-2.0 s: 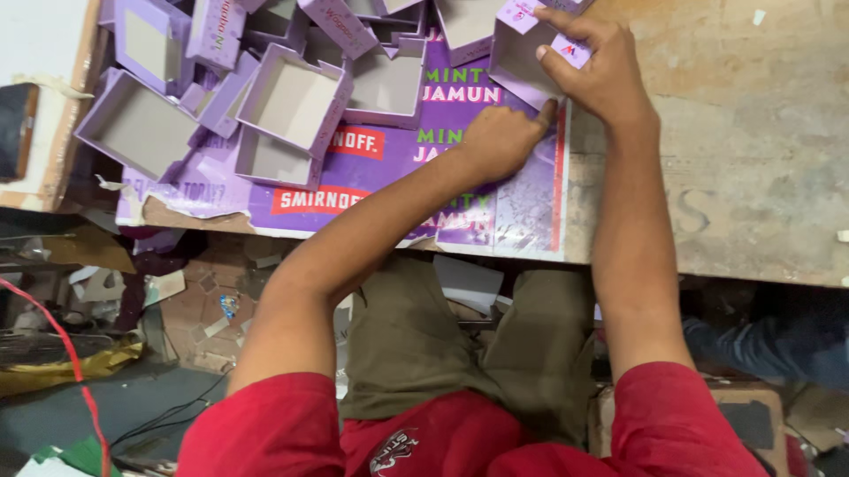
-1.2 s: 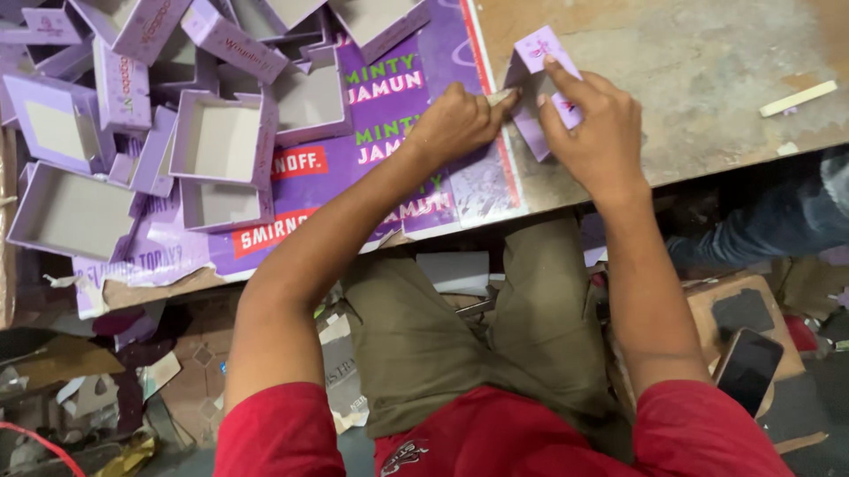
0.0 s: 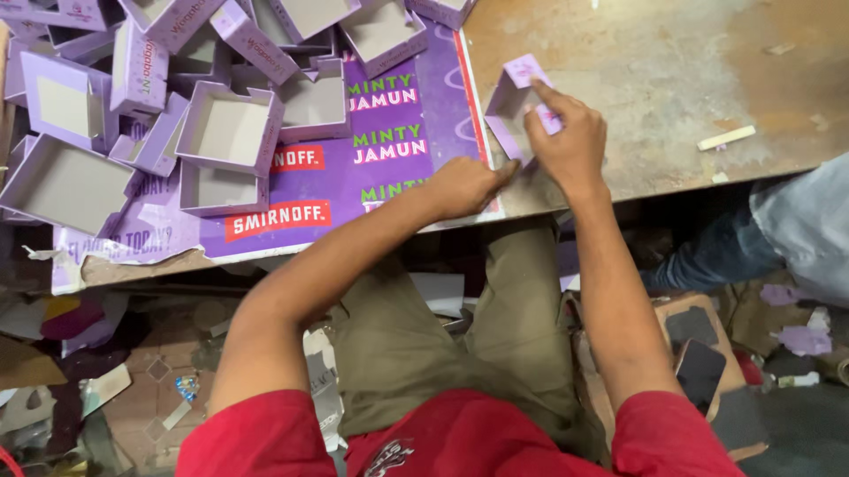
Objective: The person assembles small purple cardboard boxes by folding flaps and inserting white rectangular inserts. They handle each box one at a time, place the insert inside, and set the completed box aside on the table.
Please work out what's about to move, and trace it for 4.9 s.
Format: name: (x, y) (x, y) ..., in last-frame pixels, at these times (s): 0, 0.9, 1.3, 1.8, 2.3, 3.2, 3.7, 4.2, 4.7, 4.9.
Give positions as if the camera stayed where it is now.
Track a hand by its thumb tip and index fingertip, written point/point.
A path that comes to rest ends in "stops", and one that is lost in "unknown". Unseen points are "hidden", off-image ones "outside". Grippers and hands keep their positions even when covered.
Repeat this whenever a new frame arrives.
flat translucent folding tool: (515, 167) (488, 72) (503, 89) (497, 154) (500, 132) (451, 78) (526, 64) (530, 62) (542, 106) (546, 140)
left hand: (492, 188)/(518, 158) (455, 89)/(485, 66) (467, 109)/(501, 81) (466, 175)/(493, 139) (493, 138)/(503, 116) (445, 91)/(445, 67) (518, 71)/(523, 51) (520, 78)/(523, 49) (526, 126)/(536, 104) (528, 146)/(542, 126)
right hand: (530, 107)/(536, 74) (491, 147)/(522, 145) (491, 144)/(524, 141) (493, 147)/(521, 146) (493, 151)/(522, 138) (516, 135)/(516, 136) (536, 149)/(512, 144) (536, 149)/(512, 144) (535, 149)/(510, 142) (534, 152)/(514, 156)

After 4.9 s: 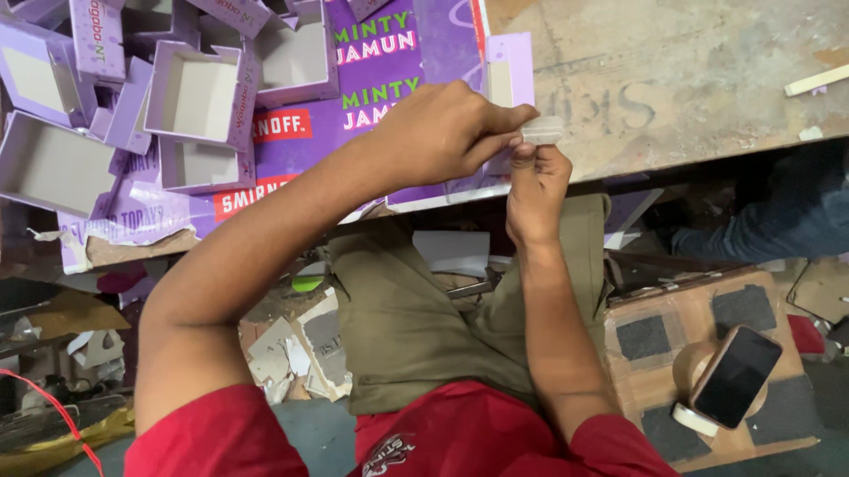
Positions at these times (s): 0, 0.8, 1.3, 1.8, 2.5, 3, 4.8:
flat translucent folding tool: (536, 131) (532, 97) (432, 12) (431, 77) (489, 136) (407, 58) outside
small purple cardboard box: (509, 93) (506, 89) (482, 99) (482, 110) (494, 98) (491, 96) hidden
left hand: (512, 139)/(534, 112) (513, 123)/(528, 94) (429, 42)/outside (416, 97)/(429, 54) (470, 157)/(483, 118) (390, 89)/(392, 44) (437, 25)/outside
right hand: (527, 142)/(506, 142) (530, 135)/(505, 142) (475, 152)/(481, 134) (467, 166)/(545, 77) (480, 158)/(539, 98) (469, 157)/(528, 126) unknown

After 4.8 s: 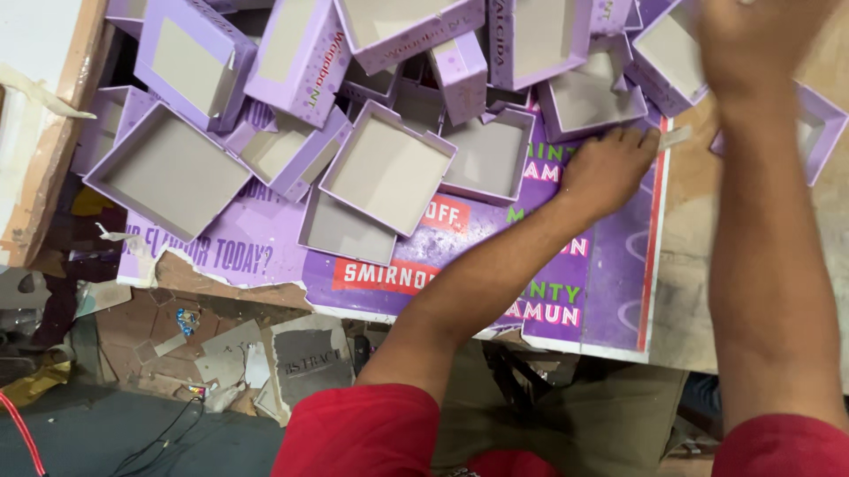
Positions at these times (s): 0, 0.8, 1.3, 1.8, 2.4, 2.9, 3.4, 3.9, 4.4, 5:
flat translucent folding tool: (670, 139) (707, 148) (703, 194) (697, 199) (701, 192) (694, 181) (689, 201) (695, 251) (680, 213) (692, 222)
small purple cardboard box: (800, 130) (803, 202) (778, 232) (745, 232) (772, 219) (791, 224) (777, 223) (758, 223) (748, 235) (745, 238)
left hand: (635, 159)/(647, 135) (682, 164)/(668, 155) (651, 202)/(679, 185) (650, 203)/(681, 183) (651, 208)/(689, 181) (648, 199)/(674, 175) (651, 217)/(678, 191) (679, 270)/(688, 252) (640, 228)/(685, 200) (649, 239)/(679, 213)

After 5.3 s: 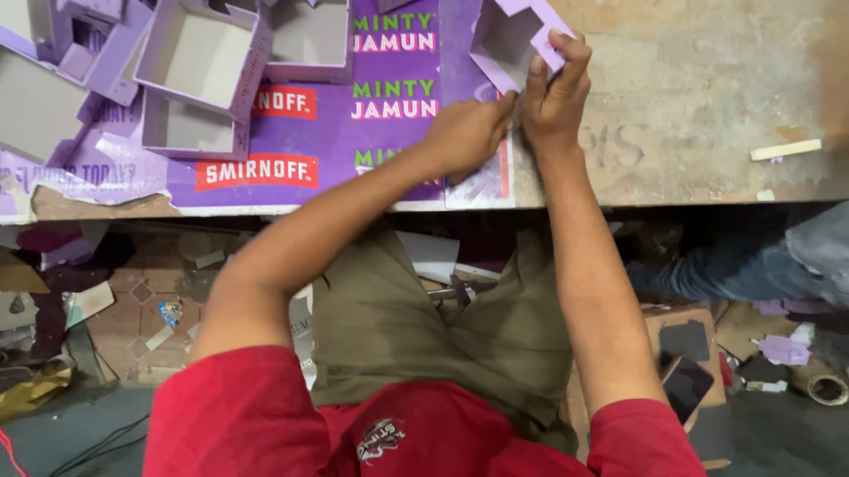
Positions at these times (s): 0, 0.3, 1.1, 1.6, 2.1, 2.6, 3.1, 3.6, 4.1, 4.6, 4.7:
flat translucent folding tool: (513, 97) (512, 79) (492, 49) (490, 70) (473, 47) (475, 17) (496, 28) (511, 118) (507, 100) (475, 40) (468, 29)
small purple cardboard box: (520, 40) (521, 49) (535, 31) (530, 34) (523, 46) (528, 67) (534, 63) (532, 57) (530, 59) (523, 66) (523, 68)
left hand: (506, 116)/(515, 94) (477, 97)/(505, 59) (460, 84)/(485, 43) (464, 107)/(486, 65) (449, 83)/(466, 39) (433, 55)/(452, 16) (451, 56)/(478, 20) (475, 135)/(502, 95) (488, 114)/(505, 83) (442, 33)/(449, 21) (447, 47)/(461, 21)
right hand: (539, 51)/(558, 30) (539, 53)/(557, 34) (549, 50)/(567, 27) (546, 54)/(564, 30) (548, 54)/(560, 31) (502, 119)/(587, 42) (492, 115)/(555, 94) (493, 115)/(560, 91) (497, 119)/(559, 94) stops

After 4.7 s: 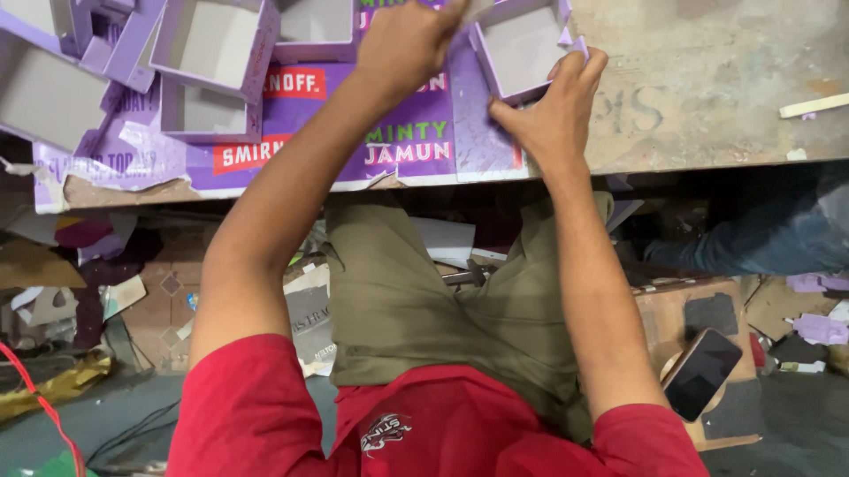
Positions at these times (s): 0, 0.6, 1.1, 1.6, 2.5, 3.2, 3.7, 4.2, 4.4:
flat translucent folding tool: (471, 8) (511, 86) (442, 9) (541, 27) (539, 39) (531, 21) (512, 67) (496, 109) (487, 129)
small purple cardboard box: (527, 48) (526, 41) (536, 40) (556, 83) (516, 92) (515, 92) (517, 84) (514, 94) (494, 75)
left hand: (450, 28)/(464, 1) (480, 94)/(504, 59) (423, 22)/outside (509, 56)/outside (511, 61)/(532, 23) (508, 36)/(525, 6) unknown
right hand: (498, 97)/(558, 75) (497, 99)/(555, 73) (494, 97)/(510, 91) (584, 107)/(557, 99) (541, 127)/(521, 107) (539, 125)/(521, 105) (542, 126)/(519, 107) (516, 145)/(509, 129) (479, 151)/(485, 130)

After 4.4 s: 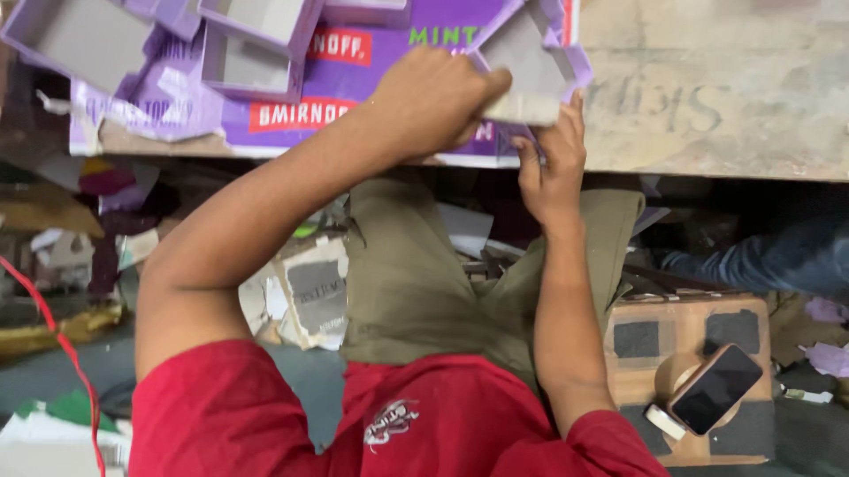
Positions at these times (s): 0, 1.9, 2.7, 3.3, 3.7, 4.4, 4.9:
flat translucent folding tool: (521, 109) (493, 17) outside (553, 36) (580, 23) (588, 59) (594, 24)
small purple cardboard box: (531, 60) outside stops
small purple cardboard box: hidden outside (657, 31) (605, 13) (615, 12) stops
left hand: (469, 107)/(482, 88) (469, 42)/(462, 13) (486, 20)/(462, 1) (510, 58)/(545, 21) (542, 48)/(569, 18) (549, 70)/(574, 44) (552, 43)/(580, 16)
right hand: (510, 131)/(518, 111) outside (714, 34)/outside (615, 43)/outside (622, 42)/outside (619, 36)/outside (623, 34)/outside

